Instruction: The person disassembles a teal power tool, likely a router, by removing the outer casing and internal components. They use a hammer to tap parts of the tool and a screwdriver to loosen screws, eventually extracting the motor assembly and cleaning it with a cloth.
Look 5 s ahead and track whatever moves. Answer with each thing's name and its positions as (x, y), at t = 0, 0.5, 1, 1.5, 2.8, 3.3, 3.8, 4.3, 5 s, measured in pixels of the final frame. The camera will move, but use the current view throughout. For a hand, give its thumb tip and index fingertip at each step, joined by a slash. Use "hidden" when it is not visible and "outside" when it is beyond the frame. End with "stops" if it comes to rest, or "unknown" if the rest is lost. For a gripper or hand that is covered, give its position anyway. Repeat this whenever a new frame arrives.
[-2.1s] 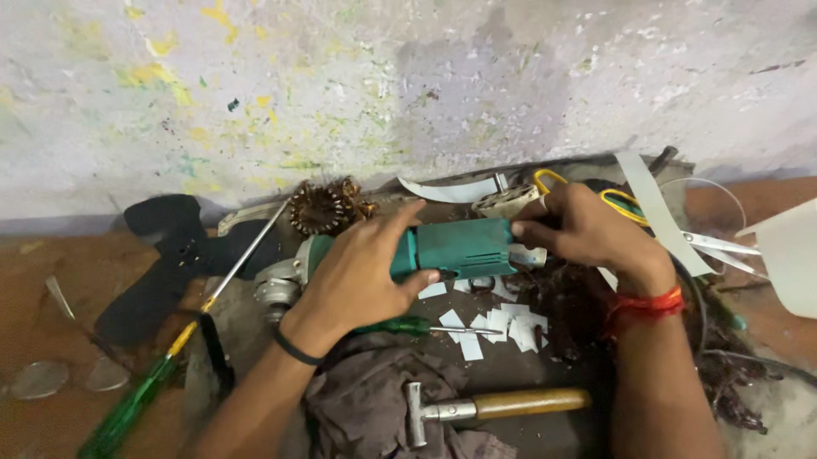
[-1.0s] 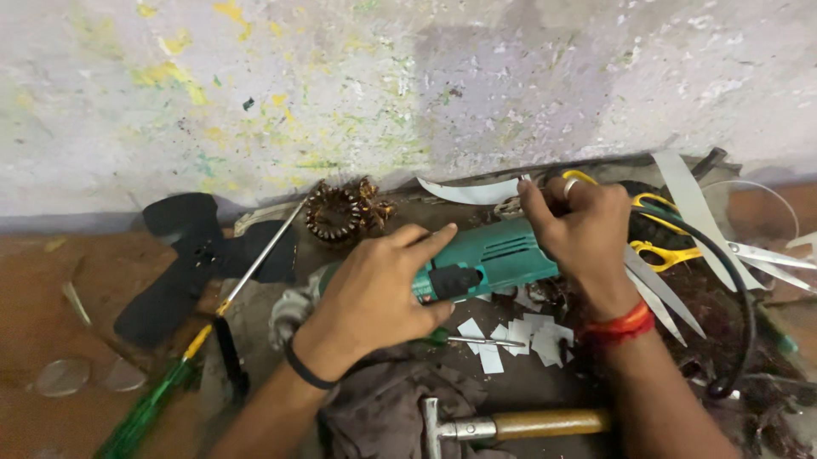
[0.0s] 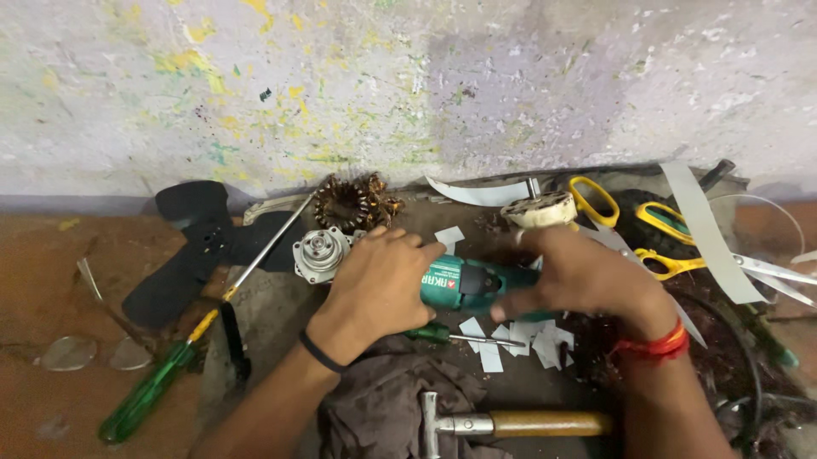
teal angle grinder body: (439, 280) (441, 273) (443, 275) (454, 275) (437, 274) (422, 279) (410, 275) (423, 272) (443, 278)
left hand: (426, 312)/(437, 255) (439, 308)/(439, 244) (433, 307)/(440, 249) (468, 316)/(463, 251) (435, 308)/(436, 246) (448, 321)/(457, 250) (453, 317)/(471, 270) (494, 316)/(470, 319) (467, 278)/(431, 258)
right hand: (501, 309)/(485, 244) (500, 312)/(488, 253) (494, 316)/(475, 256) (487, 310)/(479, 259) (473, 316)/(465, 259) (469, 296)/(465, 251) (479, 244)/(488, 251) (533, 196)/(524, 225) (469, 257)/(468, 249)

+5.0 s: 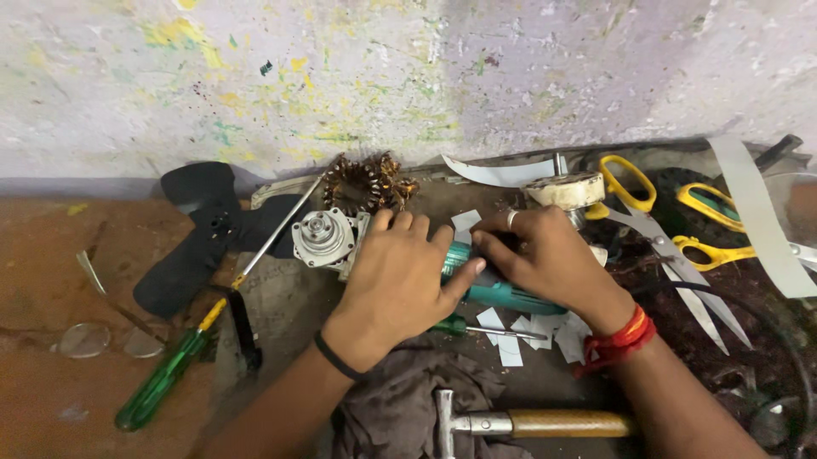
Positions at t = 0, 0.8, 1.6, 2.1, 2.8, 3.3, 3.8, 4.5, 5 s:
teal angle grinder body: (452, 265) (430, 285) (442, 299) (442, 299) (442, 299) (442, 299) (464, 320) (483, 309) (490, 305)
silver gear and spindle assembly: (322, 237) (302, 277) (317, 302) (317, 302) (317, 302) (317, 302) (320, 305) (344, 288) (351, 288)
short green-handled screwdriver: (457, 325) (457, 325) (446, 336) (450, 344) (506, 235) (533, 296) (355, 303) (380, 287) (380, 290)
left hand: (479, 266)/(440, 243) (447, 246)/(435, 244) (365, 196)/(355, 188) (352, 179)/(360, 185) (344, 166)/(357, 199) (347, 163)/(363, 187) (340, 166)/(352, 182) (334, 317)/(361, 259) (340, 322)/(368, 265)
right hand: (481, 241)/(480, 233) (469, 319)/(471, 308) (499, 365)/(495, 348) (503, 382)/(499, 367) (546, 292)/(532, 267) (513, 243)/(452, 222) (351, 326)/(369, 278) (356, 322)/(379, 260) (361, 321)/(356, 268)

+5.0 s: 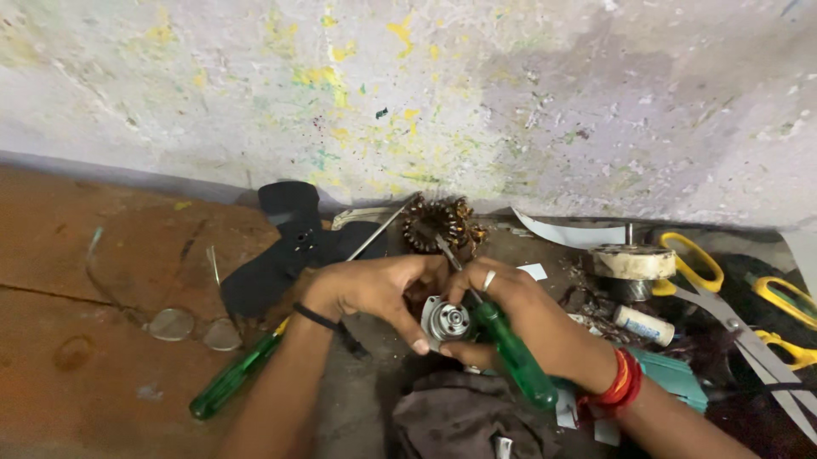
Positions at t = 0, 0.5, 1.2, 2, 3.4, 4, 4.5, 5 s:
teal angle grinder body: (568, 361) (562, 361) (562, 361) (559, 365) (550, 370) stops
short green-handled screwdriver: (495, 326) (489, 328) (470, 331) (466, 339) (541, 298) stops
left hand: (421, 353)/(447, 303) (414, 352)/(444, 300) (419, 327)/(436, 300) (421, 325)/(438, 299) (460, 264)/(468, 253) (468, 267)/(479, 281) (448, 294)/(460, 287) (458, 289)/(475, 294)
right hand: (450, 354)/(454, 303) (453, 350)/(447, 297) (450, 352)/(444, 308) (444, 348)/(473, 301) (446, 351)/(463, 305) (451, 350)/(448, 306) (445, 349)/(463, 307) (445, 347)/(453, 310)

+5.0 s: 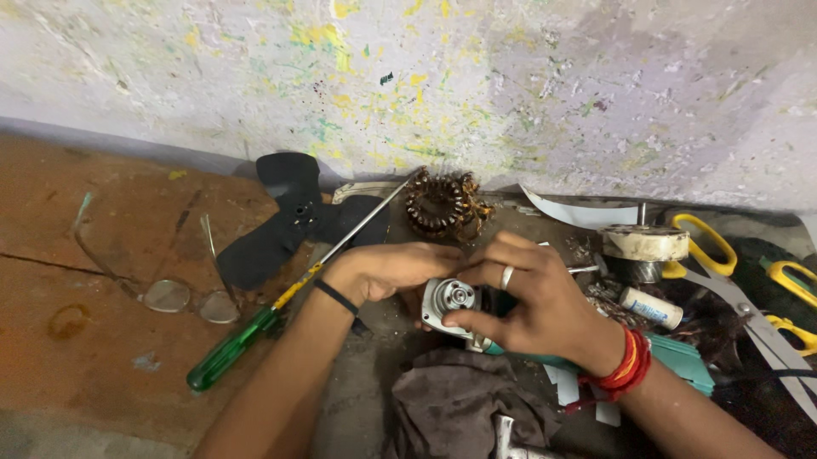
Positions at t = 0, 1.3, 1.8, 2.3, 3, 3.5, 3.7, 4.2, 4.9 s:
teal angle grinder body: (562, 351) (565, 352) (578, 346) (583, 347) (592, 347) (591, 346) (593, 347) (592, 345) (585, 344)
left hand: (465, 266)/(481, 272) (446, 325)/(486, 290) (444, 326)/(474, 297) (432, 318)/(458, 264) (441, 311)/(475, 242) (443, 313)/(479, 253) (439, 314)/(471, 254) (444, 310)/(478, 251) (441, 309)/(478, 245)
right hand: (452, 324)/(461, 286) (471, 327)/(471, 238) (463, 325)/(493, 228) (464, 335)/(468, 258) (450, 328)/(449, 286) (453, 332)/(443, 289) (447, 335)/(449, 282) (448, 329)/(441, 279) (458, 325)/(437, 283)

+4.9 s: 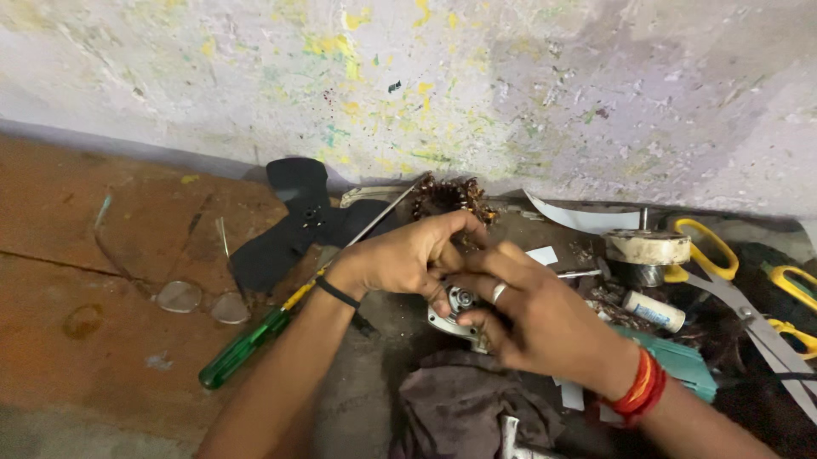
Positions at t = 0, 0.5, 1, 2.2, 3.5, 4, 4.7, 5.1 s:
teal angle grinder body: (594, 343) (605, 342) (607, 345) (619, 345) (601, 345) stops
silver gear and spindle assembly: (460, 301) (459, 299) (461, 299) (461, 295) (520, 226) (522, 235) (555, 215) (552, 215)
gray-brown cloth: (472, 407) (472, 407) (472, 407) (472, 407) (472, 407) (472, 407) (472, 407) (529, 402)
left hand: (451, 309)/(487, 247) (450, 312)/(482, 249) (456, 308)/(491, 248) (471, 263)/(485, 236) (526, 254)/(493, 202) (524, 255)/(493, 217) (444, 184)/(441, 198) (485, 439)/(501, 408)
right hand: (469, 324)/(450, 283) (455, 331)/(453, 270) (466, 328)/(453, 286) (450, 310)/(475, 275) (550, 202)/(523, 223) (549, 204)/(525, 244) (588, 203)/(559, 229) (585, 204)/(555, 226)

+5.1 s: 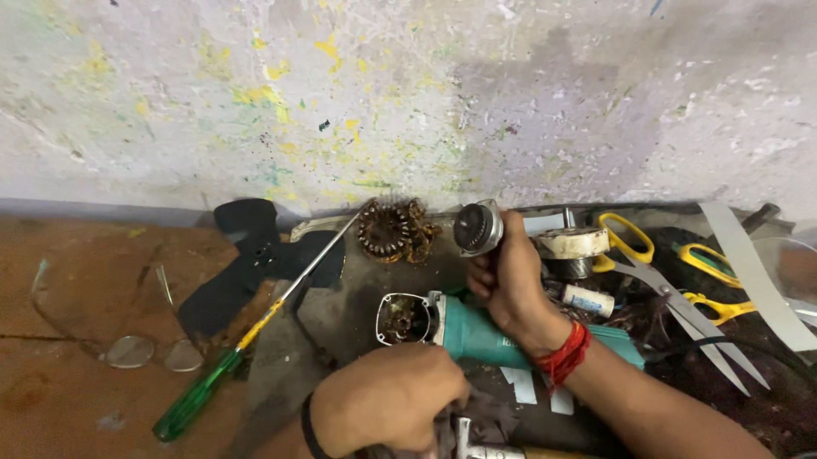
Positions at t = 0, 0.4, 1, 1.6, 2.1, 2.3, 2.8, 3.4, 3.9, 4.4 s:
silver gear and spindle assembly: (477, 228) (484, 226) (469, 238) (454, 261) (453, 283) (459, 275) (427, 245) (421, 241) stops
gray-brown cloth: (475, 405) (433, 366) (446, 344) (452, 357) (455, 366) (457, 366) (436, 352) (432, 354) stops
left hand: (435, 448)/(448, 415) (447, 296)/(441, 293) (420, 242)/(415, 208) (437, 255)/(427, 231) (431, 269)/(423, 278) (419, 257)/(421, 244) (384, 233)/(402, 227) (374, 229)/(389, 216) (375, 234)/(390, 231) (374, 232)/(394, 223)
right hand: (505, 214)/(481, 238) (510, 212)/(486, 236) (492, 211)/(471, 249) (478, 229)/(473, 269) (486, 252)/(488, 293) (483, 255)/(490, 288) (440, 262)/(444, 232) (451, 263)/(445, 212) (450, 268)/(452, 211) (459, 261)/(456, 220)

